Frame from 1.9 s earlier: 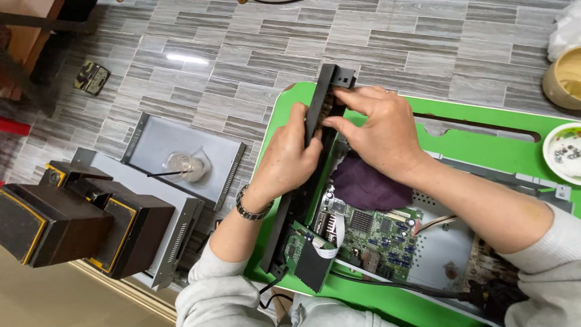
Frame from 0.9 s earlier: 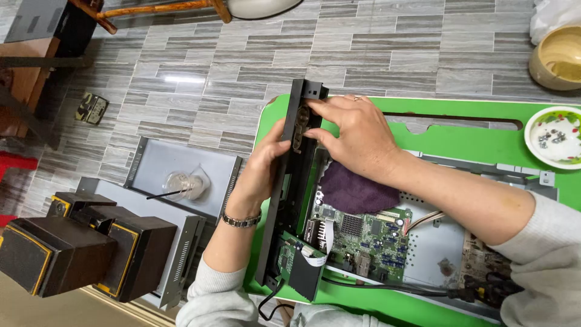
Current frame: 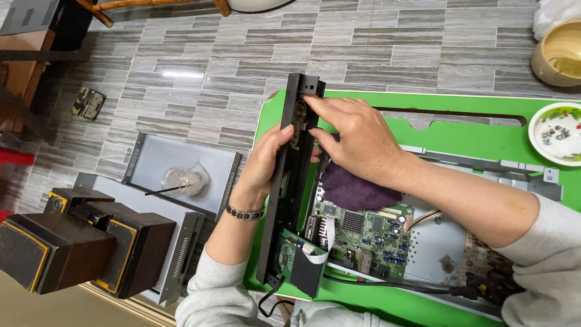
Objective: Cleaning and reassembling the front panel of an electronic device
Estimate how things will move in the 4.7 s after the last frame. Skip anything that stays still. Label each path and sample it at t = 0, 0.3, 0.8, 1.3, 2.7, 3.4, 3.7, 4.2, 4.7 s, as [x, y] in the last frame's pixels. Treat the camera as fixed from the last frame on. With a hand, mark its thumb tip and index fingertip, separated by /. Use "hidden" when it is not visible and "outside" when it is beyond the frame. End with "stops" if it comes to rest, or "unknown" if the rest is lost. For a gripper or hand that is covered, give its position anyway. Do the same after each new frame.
purple cloth: [358, 186] [358, 186] [360, 172] [362, 167] [342, 162] [341, 176] [342, 171] [344, 157] [344, 149]
left hand: [292, 133]/[308, 129] [291, 126]/[307, 130] [294, 125]/[308, 130] [299, 126]/[306, 132] [297, 130]/[304, 138] [301, 126]/[308, 140] [301, 125]/[308, 138] [296, 126]/[305, 136] [294, 127]/[292, 117]
right hand: [313, 131]/[304, 99] [318, 132]/[304, 101] [366, 141]/[358, 136] [381, 126]/[373, 115] [307, 186]/[312, 191] [306, 203]/[308, 204] [307, 196]/[312, 198] [314, 180]/[317, 180] [329, 96]/[331, 91]

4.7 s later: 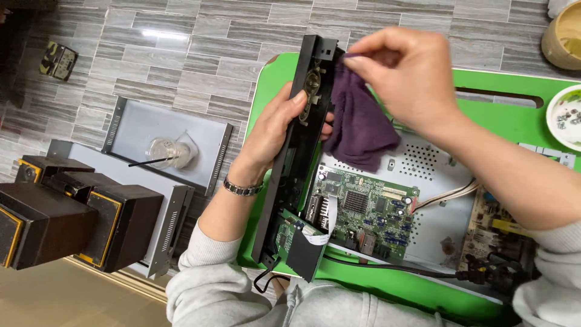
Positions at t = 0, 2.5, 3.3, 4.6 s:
purple cloth: [359, 123] hidden [572, 320] [572, 320]
left hand: [304, 95]/[299, 84] [314, 96]/[323, 104] stops

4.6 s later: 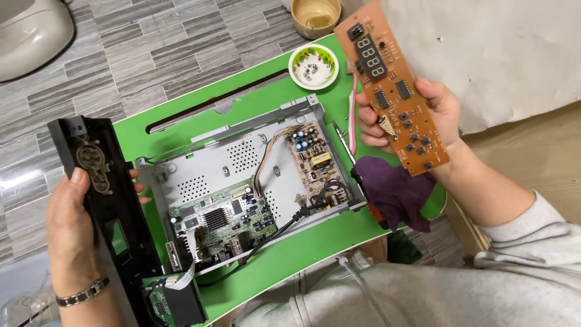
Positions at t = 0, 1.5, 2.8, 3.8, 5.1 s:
black plastic front panel: [113, 227] [115, 231] [107, 244] [107, 238] [111, 226]
display circuit board with ribbon cable: [392, 91] [120, 206] [58, 228] [62, 226] [101, 199]
left hand: [85, 170]/[119, 164] [88, 173]/[107, 170] [80, 181]/[90, 195] [83, 182]/[103, 173] [128, 226]/[86, 180]
right hand: [419, 84]/[360, 102] [159, 204]/[142, 197] [119, 209]/[99, 222] [110, 211]/[90, 227] [118, 196]/[113, 160]

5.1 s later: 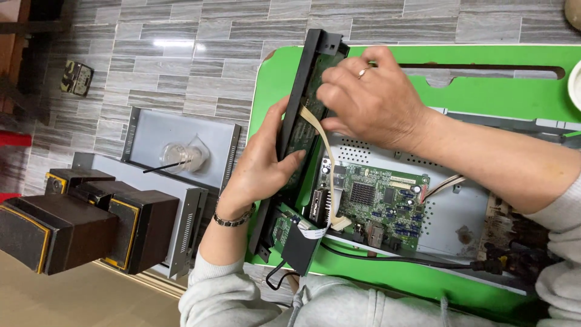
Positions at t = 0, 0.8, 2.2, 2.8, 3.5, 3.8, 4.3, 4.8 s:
left hand: [301, 154]/[294, 95] [310, 154]/[305, 96] [321, 156]/[301, 86] [320, 157]/[301, 86] [315, 153]/[299, 90] [305, 145]/[298, 90] stops
right hand: [314, 126]/[327, 89] [334, 72]/[321, 45] [326, 80]/[344, 59] [320, 75]/[344, 57] [315, 86]/[337, 53] [335, 95]/[335, 59] [338, 92]/[331, 87] [336, 91]/[326, 87]

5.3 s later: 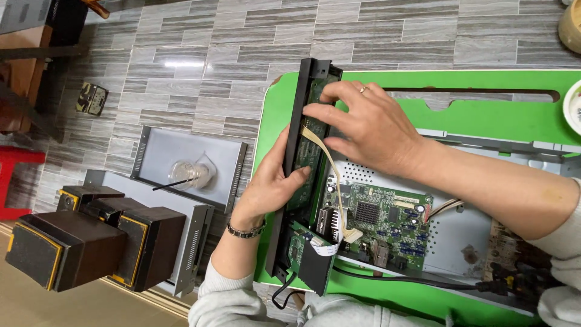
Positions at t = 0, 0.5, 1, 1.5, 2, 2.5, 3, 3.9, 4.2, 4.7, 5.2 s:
black plastic front panel: [293, 168] [291, 166] [291, 161] [289, 160] [287, 161] [282, 168] [322, 167] [399, 153] stops
display circuit board with ribbon cable: [310, 144] [309, 140] [310, 139] [305, 141] [304, 144] [295, 144] [340, 152] [426, 166] [420, 167] [416, 165] [425, 169]
left hand: [310, 167]/[301, 115] [311, 169]/[301, 115] [294, 153]/[296, 120] [293, 154]/[293, 117] [304, 171]/[292, 119] [287, 185]/[278, 123] [305, 196]/[323, 114] [393, 177]/[441, 161] [393, 174]/[435, 143] [335, 180]/[339, 173] [363, 169]/[353, 176]
right hand: [327, 139]/[308, 110] [312, 138]/[303, 109] [314, 137]/[303, 112] [312, 144]/[302, 112] [306, 132]/[300, 112] [314, 134]/[295, 119] [359, 142]/[357, 120] [475, 172]/[467, 134] [471, 158]/[443, 137] [474, 157]/[445, 135] [473, 156]/[448, 134]

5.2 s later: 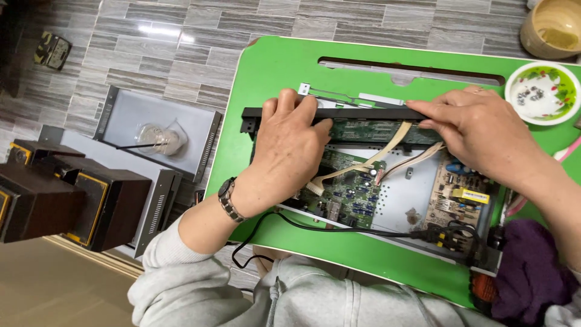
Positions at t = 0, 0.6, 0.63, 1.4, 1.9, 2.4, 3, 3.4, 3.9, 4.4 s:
black plastic front panel: [359, 120] [363, 118] [363, 118] [362, 122] [360, 123] [365, 121] [364, 121] [364, 121] [369, 108] [370, 95]
display circuit board with ribbon cable: [381, 133] [386, 132] [386, 132] [388, 135] [390, 136] [397, 132] [398, 133] [397, 133] [393, 124] [393, 107]
left hand: [325, 126]/[316, 133] [319, 122]/[322, 136] [314, 124]/[322, 136] [323, 116]/[330, 131] [327, 121]/[328, 137] [332, 127]/[322, 138] [317, 140]/[326, 143] [316, 132]/[324, 140] [328, 124]/[322, 124] [327, 117]/[327, 113]
right hand: [425, 126]/[406, 104] [422, 125]/[408, 104] [422, 126]/[408, 104] [425, 133]/[410, 105] [442, 126]/[424, 100] [472, 133]/[472, 89] [468, 143]/[459, 107] [469, 140]/[463, 106] [471, 120]/[465, 89] [472, 87]/[468, 54]

